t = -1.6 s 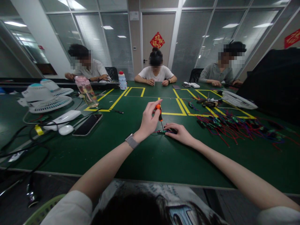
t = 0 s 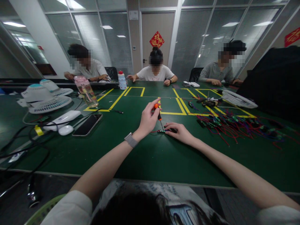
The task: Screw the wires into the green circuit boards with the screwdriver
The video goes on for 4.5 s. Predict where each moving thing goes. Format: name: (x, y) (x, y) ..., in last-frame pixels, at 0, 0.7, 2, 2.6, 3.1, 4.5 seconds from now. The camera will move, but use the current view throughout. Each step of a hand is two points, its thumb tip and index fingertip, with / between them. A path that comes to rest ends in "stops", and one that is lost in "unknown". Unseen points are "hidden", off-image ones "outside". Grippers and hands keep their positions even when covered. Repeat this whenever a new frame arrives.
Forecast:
orange and black screwdriver: (159, 116) (155, 113) (152, 127) (151, 125) (151, 125) (153, 128)
green circuit board with wires: (165, 131) (165, 131) (167, 131) (162, 129) (162, 129) (196, 121)
left hand: (159, 108)/(162, 99) (154, 105)/(153, 99) (163, 132)/(161, 130) (161, 126)/(159, 127) (159, 126)/(160, 126) (165, 129)/(166, 128)
right hand: (166, 132)/(163, 131) (166, 133)/(163, 129) (171, 123)/(170, 125) (166, 128)/(163, 127) (165, 127)/(160, 124) (197, 122)/(199, 123)

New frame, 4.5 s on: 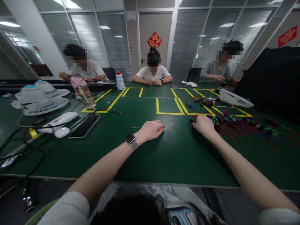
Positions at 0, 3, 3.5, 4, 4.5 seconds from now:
orange and black screwdriver: (152, 129) (154, 131) (153, 126) (153, 113) (154, 114)
green circuit board with wires: hidden (197, 97) (163, 119) (161, 136) (161, 136)
left hand: (163, 129)/(165, 128) (166, 134)/(168, 130) (166, 128)/(167, 126) (158, 106)/(155, 99) (158, 109)/(155, 104)
right hand: (195, 122)/(197, 122) (199, 90)/(197, 95) (166, 120)/(164, 119) (162, 138)/(160, 137) (161, 137)/(159, 137)

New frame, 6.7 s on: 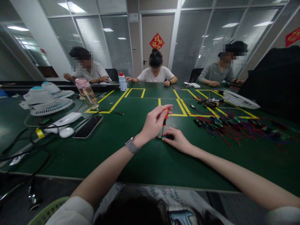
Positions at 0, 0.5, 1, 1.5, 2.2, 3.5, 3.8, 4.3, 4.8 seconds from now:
left hand: (168, 111)/(176, 107) (166, 110)/(172, 107) (167, 111)/(171, 105) (166, 110)/(168, 106) (166, 109)/(173, 110) (168, 113)/(170, 110) stops

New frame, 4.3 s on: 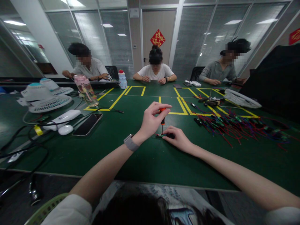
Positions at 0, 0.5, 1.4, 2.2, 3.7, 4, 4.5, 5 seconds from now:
left hand: (170, 110)/(172, 108) (170, 110)/(171, 107) (168, 109)/(172, 104) (165, 108)/(171, 103) (168, 110)/(170, 107) (163, 106)/(170, 102) (165, 107)/(172, 104) (167, 108)/(169, 105)

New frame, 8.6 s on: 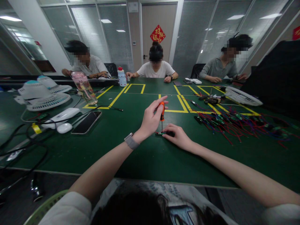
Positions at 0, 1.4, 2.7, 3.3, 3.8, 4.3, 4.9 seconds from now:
left hand: (163, 105)/(170, 98) (165, 106)/(169, 100) (165, 106)/(171, 101) (166, 107)/(174, 100) (167, 108)/(171, 99) (171, 111)/(172, 104) (165, 106)/(170, 103)

